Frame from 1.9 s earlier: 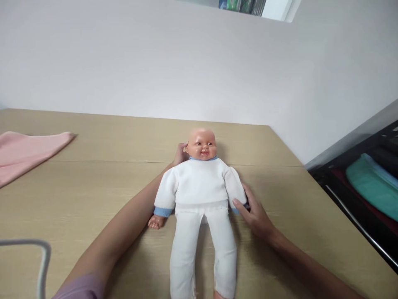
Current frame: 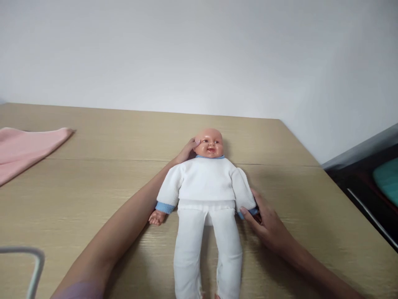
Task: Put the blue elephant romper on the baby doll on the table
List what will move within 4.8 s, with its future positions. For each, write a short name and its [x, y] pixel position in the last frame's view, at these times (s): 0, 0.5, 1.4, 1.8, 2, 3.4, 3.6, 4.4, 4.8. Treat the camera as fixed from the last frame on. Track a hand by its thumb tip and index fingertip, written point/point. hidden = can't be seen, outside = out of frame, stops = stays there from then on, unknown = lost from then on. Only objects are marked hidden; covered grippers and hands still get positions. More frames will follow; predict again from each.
left hand: [200, 140]/[206, 139] [204, 150]/[203, 136] [204, 148]/[204, 138] [204, 147]/[204, 138] [205, 147]/[204, 138] [204, 143]/[205, 139] [205, 144]/[205, 139] [200, 138]/[199, 134] unknown
right hand: [243, 208]/[243, 192] [242, 208]/[243, 192] [242, 208]/[243, 191] [242, 208]/[243, 191] [242, 208]/[243, 191] [242, 207]/[244, 189] [242, 207]/[244, 188] [250, 196]/[259, 177] [268, 207]/[278, 184]

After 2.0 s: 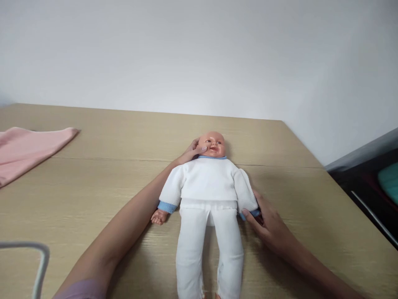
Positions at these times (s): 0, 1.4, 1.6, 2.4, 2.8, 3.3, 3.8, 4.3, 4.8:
left hand: [207, 147]/[206, 138] [206, 144]/[207, 140] [207, 144]/[207, 139] [202, 139]/[202, 134] unknown
right hand: [244, 209]/[245, 192] [244, 208]/[246, 189] [244, 208]/[246, 189] [252, 197]/[261, 178] [270, 208]/[280, 185] outside outside/[262, 292] outside outside

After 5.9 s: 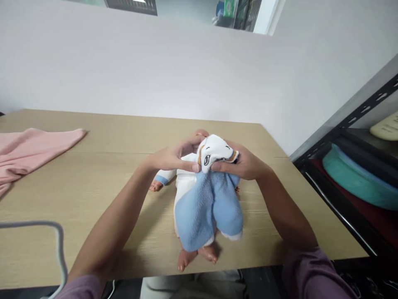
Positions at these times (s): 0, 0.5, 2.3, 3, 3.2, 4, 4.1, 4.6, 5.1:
blue elephant romper: [210, 191] [197, 182] [212, 186] [204, 240] [203, 235] [196, 224] [193, 227] [194, 226] [196, 218]
left hand: [204, 174]/[213, 156] [197, 162]/[200, 156] [207, 210]/[213, 183] [189, 233]/[184, 226] [190, 229]/[185, 223] [184, 222]/[180, 219] [184, 227]/[179, 226] [181, 233]/[182, 228] [183, 221]/[182, 211]
right hand: [210, 170]/[205, 155] [211, 193]/[204, 175] [215, 208]/[200, 171] [203, 233]/[206, 237] [202, 226]/[206, 229] [192, 226]/[197, 228] [190, 229]/[197, 232] [194, 228]/[194, 213] [199, 222]/[195, 211]

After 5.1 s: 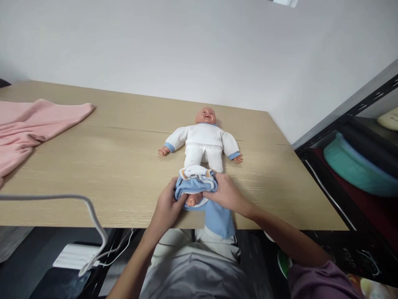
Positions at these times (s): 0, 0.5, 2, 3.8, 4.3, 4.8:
blue elephant romper: [200, 188] [200, 185] [207, 187] [216, 185] [214, 179] [213, 173]
left hand: [188, 189]/[187, 182] [187, 188]/[186, 176] [179, 177]/[178, 173] [193, 185]/[211, 183] [206, 172]/[211, 176] [205, 175]/[203, 180]
right hand: [202, 191]/[199, 182] [201, 188]/[196, 174] [219, 179]/[221, 171] [233, 176]/[223, 183] [230, 186]/[217, 184] [221, 187]/[211, 174]

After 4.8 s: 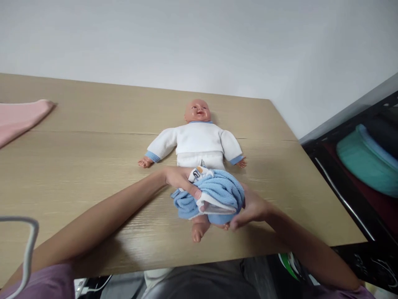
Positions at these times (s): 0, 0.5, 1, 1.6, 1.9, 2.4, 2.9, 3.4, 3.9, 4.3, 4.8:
blue elephant romper: [213, 195] [224, 212] [225, 215] [220, 213] [219, 212] [219, 217] [220, 219] [220, 205] [212, 205] [204, 199] [203, 195]
left hand: [201, 203]/[199, 204] [218, 212]/[218, 200] [215, 216]/[209, 206] [213, 213]/[215, 200] [214, 219]/[215, 200] [209, 226]/[216, 196] [209, 229]/[220, 197] [211, 217]/[217, 206] [209, 218]/[205, 191] [192, 197]/[194, 187] [187, 175]/[187, 170]
right hand: [225, 220]/[210, 192] [218, 226]/[222, 214] [233, 225]/[231, 217] [225, 225]/[229, 206] [222, 226]/[229, 200] [219, 232]/[229, 205] [221, 239]/[231, 208] [229, 217]/[234, 204] [233, 209]/[230, 198] [227, 180]/[229, 177] [224, 175]/[226, 173]

